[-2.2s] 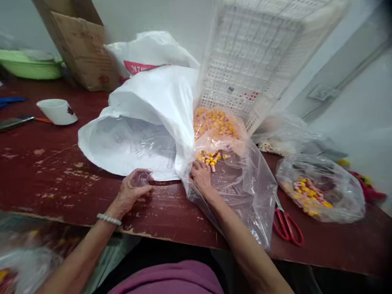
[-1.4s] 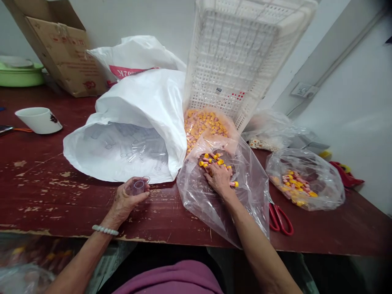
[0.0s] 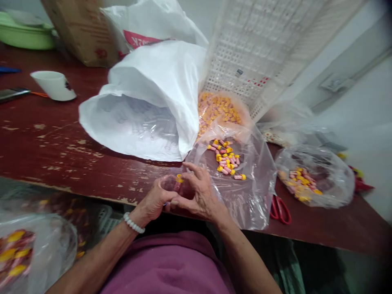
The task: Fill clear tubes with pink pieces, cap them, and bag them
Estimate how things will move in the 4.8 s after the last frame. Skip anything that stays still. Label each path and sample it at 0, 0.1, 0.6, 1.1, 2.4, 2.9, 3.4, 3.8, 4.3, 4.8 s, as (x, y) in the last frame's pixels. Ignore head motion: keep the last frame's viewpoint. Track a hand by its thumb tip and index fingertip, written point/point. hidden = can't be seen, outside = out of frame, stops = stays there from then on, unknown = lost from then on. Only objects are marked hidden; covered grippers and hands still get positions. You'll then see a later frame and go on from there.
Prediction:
bunch of clear tubes: (172, 185) (172, 182) (178, 179) (185, 182) (184, 182) (178, 178) (185, 182) (184, 183) (162, 187) outside
pink piece with yellow cap: (239, 177) (239, 177) (242, 173) (190, 185) hidden hidden hidden hidden hidden hidden
pink piece with yellow cap: hidden hidden hidden hidden hidden hidden (197, 180) (186, 183) hidden hidden
left hand: (178, 198)/(178, 189) (181, 195)/(180, 187) (187, 189)/(185, 177) (185, 191)/(191, 180) (181, 192)/(188, 182) (178, 189)/(180, 181) (181, 190)/(188, 182) (182, 191)/(185, 185) (172, 202)/(172, 197) (3, 267)/outside
right hand: (173, 202)/(177, 179) (181, 193)/(183, 174) (242, 174)/(240, 170) (201, 185)/(197, 169) (203, 174)/(199, 170) (226, 168)/(225, 165) (197, 181)/(190, 175) (190, 190)/(186, 180) (157, 208)/(157, 179) (128, 227)/(122, 200)

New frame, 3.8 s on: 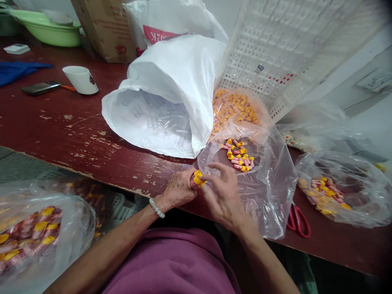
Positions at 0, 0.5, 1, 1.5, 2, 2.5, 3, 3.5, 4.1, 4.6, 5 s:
bunch of clear tubes: (195, 180) (175, 181) (9, 251) hidden hidden hidden hidden hidden hidden hidden hidden
bunch of clear tubes: hidden hidden hidden hidden hidden hidden hidden (161, 128) (161, 143) (155, 157) (154, 152)
left hand: (194, 188)/(197, 182) (185, 198)/(185, 193) (36, 238)/(20, 244) (22, 220)/(8, 223) (149, 133)/(152, 128) (171, 132)/(166, 124) (172, 133)/(175, 127) (163, 138)/(165, 126) (160, 154)/(167, 131) (155, 145)/(161, 149) (159, 158)/(162, 147)
right hand: (204, 188)/(200, 177) (169, 202)/(172, 174) (140, 216)/(137, 190) (166, 176)/(154, 165) (187, 135)/(182, 131) (184, 139)/(177, 135) (181, 132)/(177, 131) (173, 131)/(176, 127) (159, 146)/(158, 141) (166, 156)/(156, 149) (164, 156)/(168, 143)

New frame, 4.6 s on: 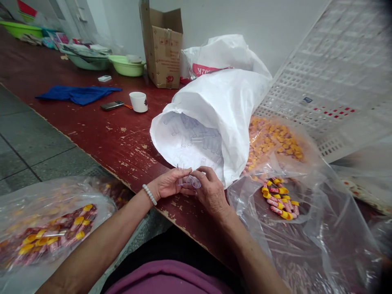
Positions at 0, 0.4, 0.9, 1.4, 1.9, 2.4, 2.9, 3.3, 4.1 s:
bunch of clear tubes: (189, 181) (189, 177) (181, 173) (184, 173) (189, 180) (175, 185) (188, 184) (210, 200) (218, 207)
pink piece with yellow cap: hidden hidden hidden hidden hidden hidden (280, 211) (269, 203) (226, 203)
left hand: (192, 170)/(195, 174) (193, 184)/(197, 172) (189, 179)/(187, 168) (194, 182)/(189, 165) (195, 188)/(192, 174) (183, 189)/(183, 180) (201, 196)/(197, 181) (216, 212)/(217, 198) (223, 225)/(225, 210)
right hand: (199, 182)/(191, 173) (196, 182)/(202, 169) (206, 167)/(197, 161) (189, 179)/(192, 173) (186, 191)/(194, 164) (164, 200)/(179, 164) (285, 211)/(282, 210) (269, 209)/(265, 202) (272, 215)/(261, 203)

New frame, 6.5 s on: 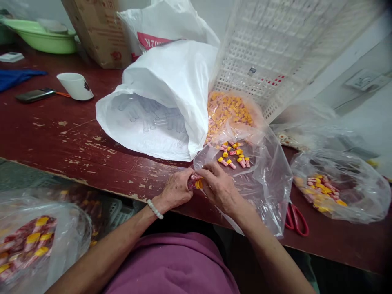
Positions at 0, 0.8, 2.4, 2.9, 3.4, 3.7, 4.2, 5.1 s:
bunch of clear tubes: (195, 181) (183, 173) outside hidden hidden hidden hidden hidden
left hand: (187, 188)/(196, 179) (183, 186)/(185, 177) (20, 254)/(11, 251) outside (91, 151)/(101, 147) (137, 123)/(143, 116) (144, 128)/(152, 125) (144, 131)/(145, 128)
right hand: (206, 180)/(195, 170) (232, 164)/(229, 159) unknown

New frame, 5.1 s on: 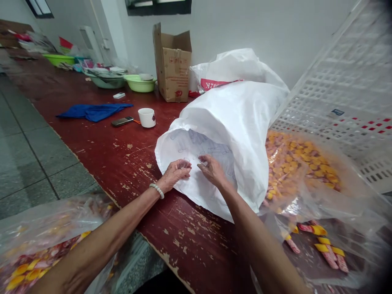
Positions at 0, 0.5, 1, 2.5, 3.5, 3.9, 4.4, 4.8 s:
bunch of clear tubes: (185, 167) (208, 193) (217, 221) (248, 257) (245, 248) (248, 252) (259, 268) (264, 282)
pink piece with yellow cap: hidden hidden hidden hidden hidden hidden (295, 281) (266, 285)
left hand: (191, 170)/(192, 165) (216, 199)/(211, 178) (230, 244)/(230, 216) outside/(260, 259) (254, 281)/(254, 250) (254, 284)/(255, 254) outside/(273, 272) outside/(270, 275)
right hand: (201, 164)/(199, 159) (199, 200)/(210, 181) (297, 243)/(291, 230) (321, 247)/(319, 244) (322, 256)/(310, 239) (336, 253)/(330, 248) (297, 290)/(304, 283) outside/(265, 287)

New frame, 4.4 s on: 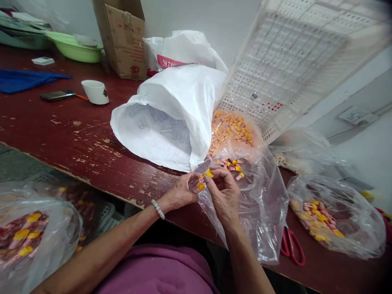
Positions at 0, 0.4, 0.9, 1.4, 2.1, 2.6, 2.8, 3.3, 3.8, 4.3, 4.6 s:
bunch of clear tubes: (196, 184) (196, 186) (189, 183) (197, 191) (182, 187) (122, 213) (28, 231) hidden hidden hidden hidden
pink piece with yellow cap: (206, 175) (194, 183) (188, 183) hidden hidden hidden hidden hidden hidden hidden hidden
left hand: (198, 197)/(203, 184) (196, 197)/(201, 185) (190, 193)/(196, 181) (194, 201)/(202, 191) (183, 206)/(184, 194) (127, 226)/(131, 214) (66, 226)/(63, 226) outside (15, 192)/(6, 202) (156, 130)/(162, 125) (182, 134)/(179, 127)
right hand: (206, 177)/(210, 175) (191, 197)/(194, 184) (239, 171)/(239, 170) (207, 176)/(212, 174) (181, 202)/(185, 177) (115, 244)/(122, 197) (123, 229)/(127, 193) (126, 225)/(124, 197) (139, 205)/(131, 193) (183, 144)/(181, 136) (188, 141)/(189, 135)

